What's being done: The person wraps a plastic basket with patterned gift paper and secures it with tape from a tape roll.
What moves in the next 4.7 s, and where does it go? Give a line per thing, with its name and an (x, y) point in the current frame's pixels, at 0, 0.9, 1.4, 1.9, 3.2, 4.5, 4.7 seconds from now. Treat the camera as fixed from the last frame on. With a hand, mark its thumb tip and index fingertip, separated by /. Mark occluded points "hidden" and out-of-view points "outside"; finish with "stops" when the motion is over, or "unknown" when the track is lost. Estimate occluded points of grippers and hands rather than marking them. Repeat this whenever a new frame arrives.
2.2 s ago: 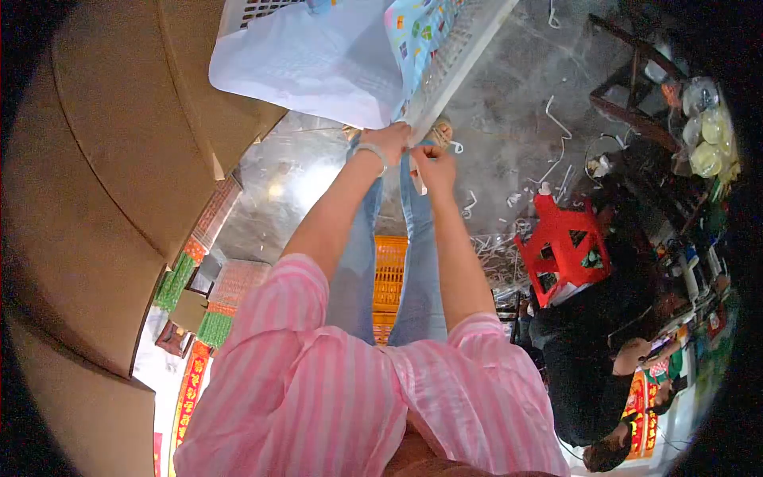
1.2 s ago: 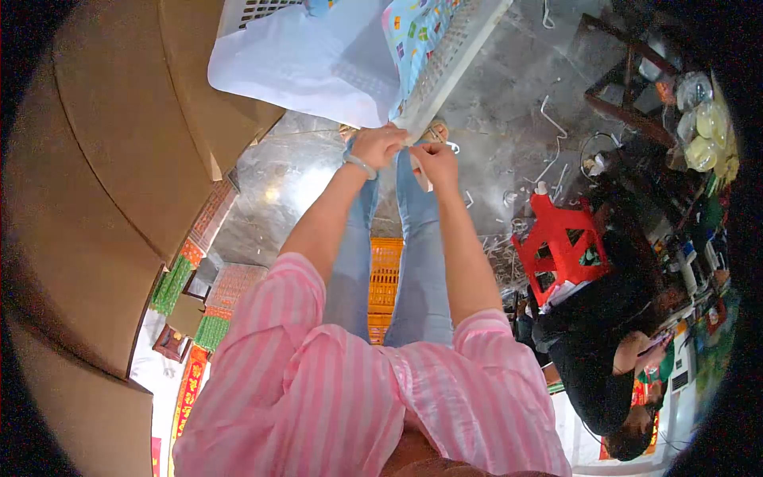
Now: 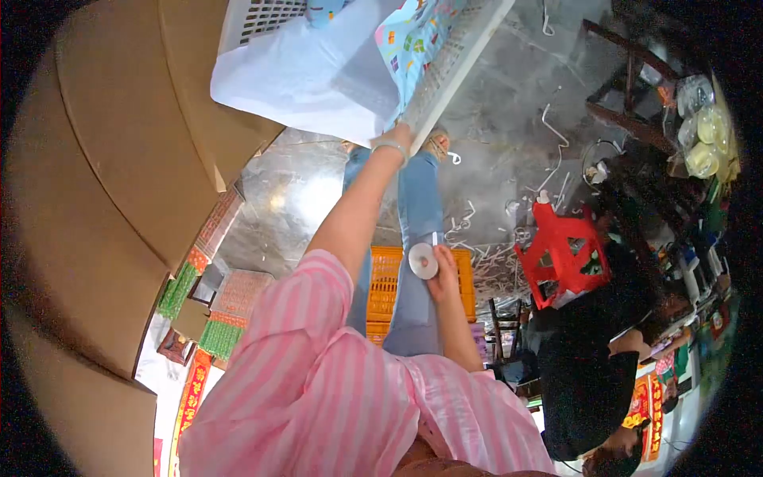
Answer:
blue patterned gift paper with white back: (341, 62) (348, 39) (350, 29) (355, 24) (350, 26) (371, 11) (371, 11)
left hand: (408, 136)/(401, 136) (404, 136)/(398, 130) (393, 134)/(390, 130) (402, 137)/(396, 133) (398, 136)/(395, 133) (395, 194)/(399, 188) (325, 207)/(320, 200)
right hand: (436, 249)/(435, 247) (443, 249)/(440, 248) (444, 251)/(443, 250) (444, 253)/(441, 252) (442, 253)/(440, 251) (443, 252)/(440, 250) (457, 248)/(454, 246)

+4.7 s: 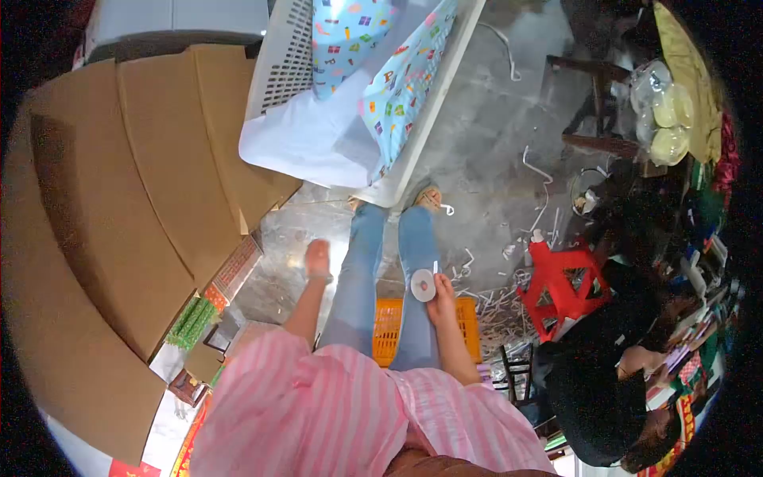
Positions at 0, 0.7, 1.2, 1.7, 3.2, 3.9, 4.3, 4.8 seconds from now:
white tape roll: (423, 285) (517, 168) (497, 15) outside outside outside stops
left hand: (329, 247)/(326, 242) (425, 186)/(413, 176) (472, 1)/(470, 5) outside outside outside outside outside
right hand: (439, 276)/(437, 275) (519, 160)/(516, 160) (497, 8)/(494, 9) outside outside outside stops

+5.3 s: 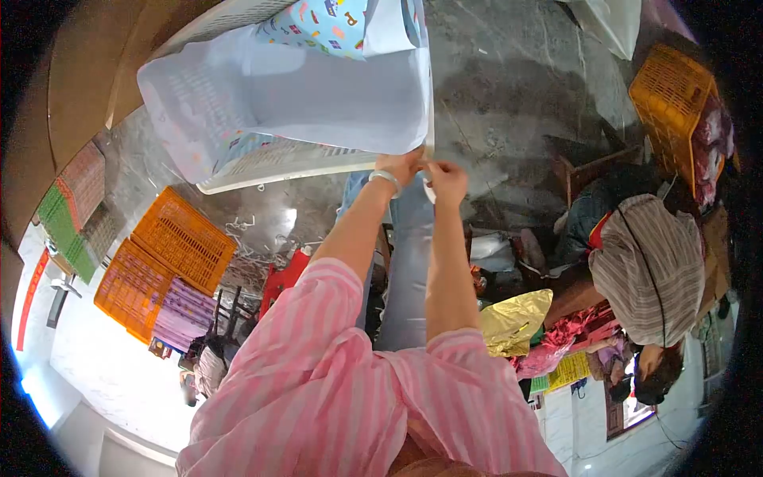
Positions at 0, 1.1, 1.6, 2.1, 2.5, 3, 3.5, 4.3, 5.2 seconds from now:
white tape roll: (430, 188) (474, 155) (437, 246) (432, 245) (429, 244) stops
blue patterned gift paper with white back: (298, 95) (298, 95) (302, 91) (295, 84) (292, 80) (296, 83) stops
left hand: (419, 166)/(423, 148) (419, 164)/(420, 151) (420, 139)/(415, 123) (420, 126)/(413, 117) (409, 117)/(409, 112) (419, 122)/(416, 115) (418, 136)/(414, 127) (416, 147)/(410, 133) (424, 152)/(423, 148)
right hand: (431, 160)/(434, 167) (470, 145)/(476, 147) (455, 237)/(452, 233) (450, 236)/(446, 232) (446, 234)/(442, 232) (445, 233)/(441, 233) (443, 235)/(440, 235) stops

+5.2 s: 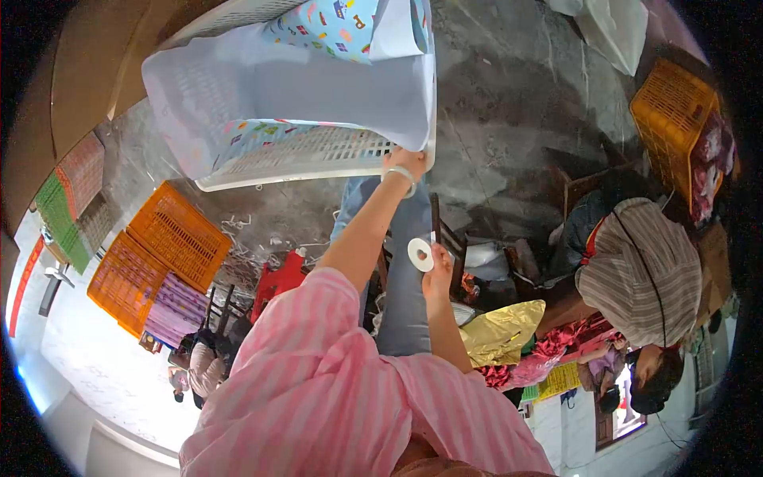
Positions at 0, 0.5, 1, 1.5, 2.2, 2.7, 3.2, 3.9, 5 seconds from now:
white tape roll: (421, 255) (421, 254) (419, 255) (419, 253) (417, 251) (425, 250) (437, 248) (591, 142) outside
left hand: (425, 161)/(424, 158) (427, 143)/(421, 131) (408, 124)/(407, 121) (410, 124)/(409, 119) (425, 149)/(410, 136) (361, 197)/(358, 192) (297, 241)/(286, 242) (539, 112)/(522, 91) unknown
right hand: (437, 248)/(435, 246) (440, 249)/(436, 247) (436, 250)/(432, 248) (436, 249)/(434, 246) (434, 248)/(433, 246) (446, 248)/(441, 243) (464, 239)/(458, 235) (601, 144)/(594, 138) outside

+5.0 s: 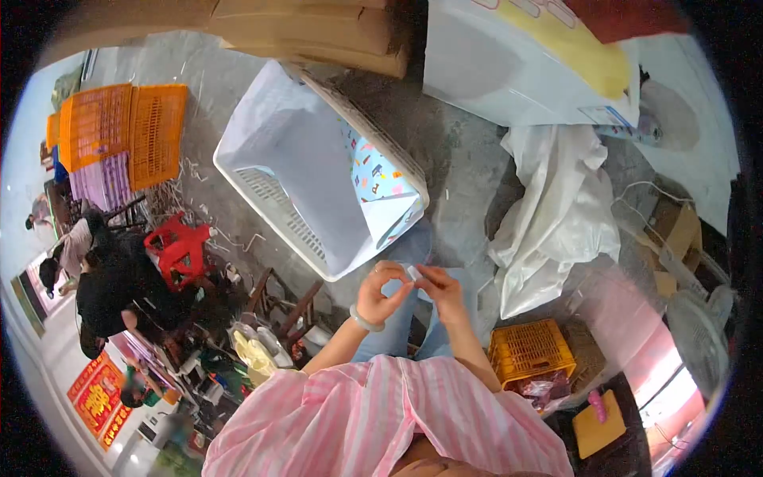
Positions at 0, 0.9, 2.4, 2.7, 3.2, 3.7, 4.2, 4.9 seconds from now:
white tape roll: (418, 280) (477, 214) (450, 214) (450, 214) (450, 214) (484, 215) (496, 255) (498, 260)
blue patterned gift paper with white back: (322, 173) (329, 191) (352, 203) (352, 203) (352, 203) (361, 200) (362, 203) (353, 199)
left hand: (409, 286)/(405, 282) (413, 212)/(404, 208) (428, 205)/(424, 196) (431, 205)/(430, 198) (428, 209)/(421, 199) (437, 199)/(431, 193) (421, 189)/(408, 181) (420, 184)/(410, 181)
right hand: (420, 281)/(418, 272) (472, 211)/(474, 211) (439, 200)/(444, 199) (440, 201)/(444, 197) (437, 199)/(440, 201) (475, 207)/(478, 207) (489, 240)/(491, 242) (494, 243)/(494, 245)

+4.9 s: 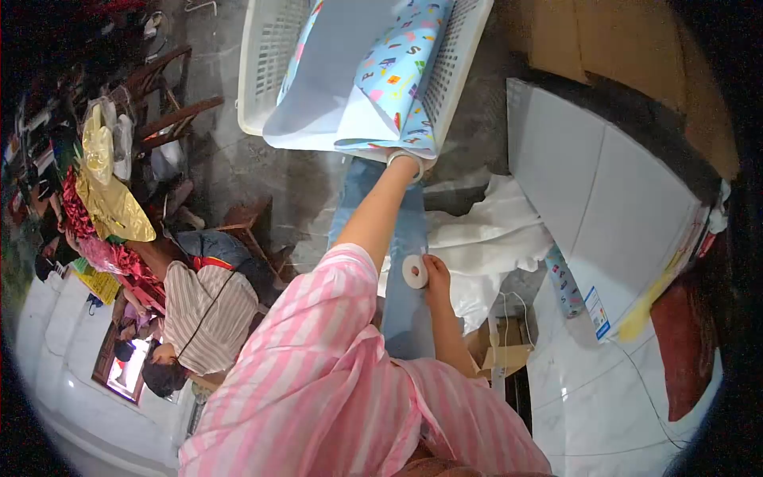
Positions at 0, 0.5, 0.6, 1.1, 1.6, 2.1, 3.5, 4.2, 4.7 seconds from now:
blue patterned gift paper with white back: (352, 72) (355, 53) (355, 52) (359, 52) (361, 56) (366, 57) (359, 66) stops
left hand: (430, 140)/(421, 122) (428, 133)/(421, 119) (427, 135)/(421, 122) (427, 150)/(417, 135) (425, 143)/(412, 129) (429, 150)/(419, 128) (418, 189)/(422, 174) (426, 171)/(423, 149) (425, 170)/(426, 152)

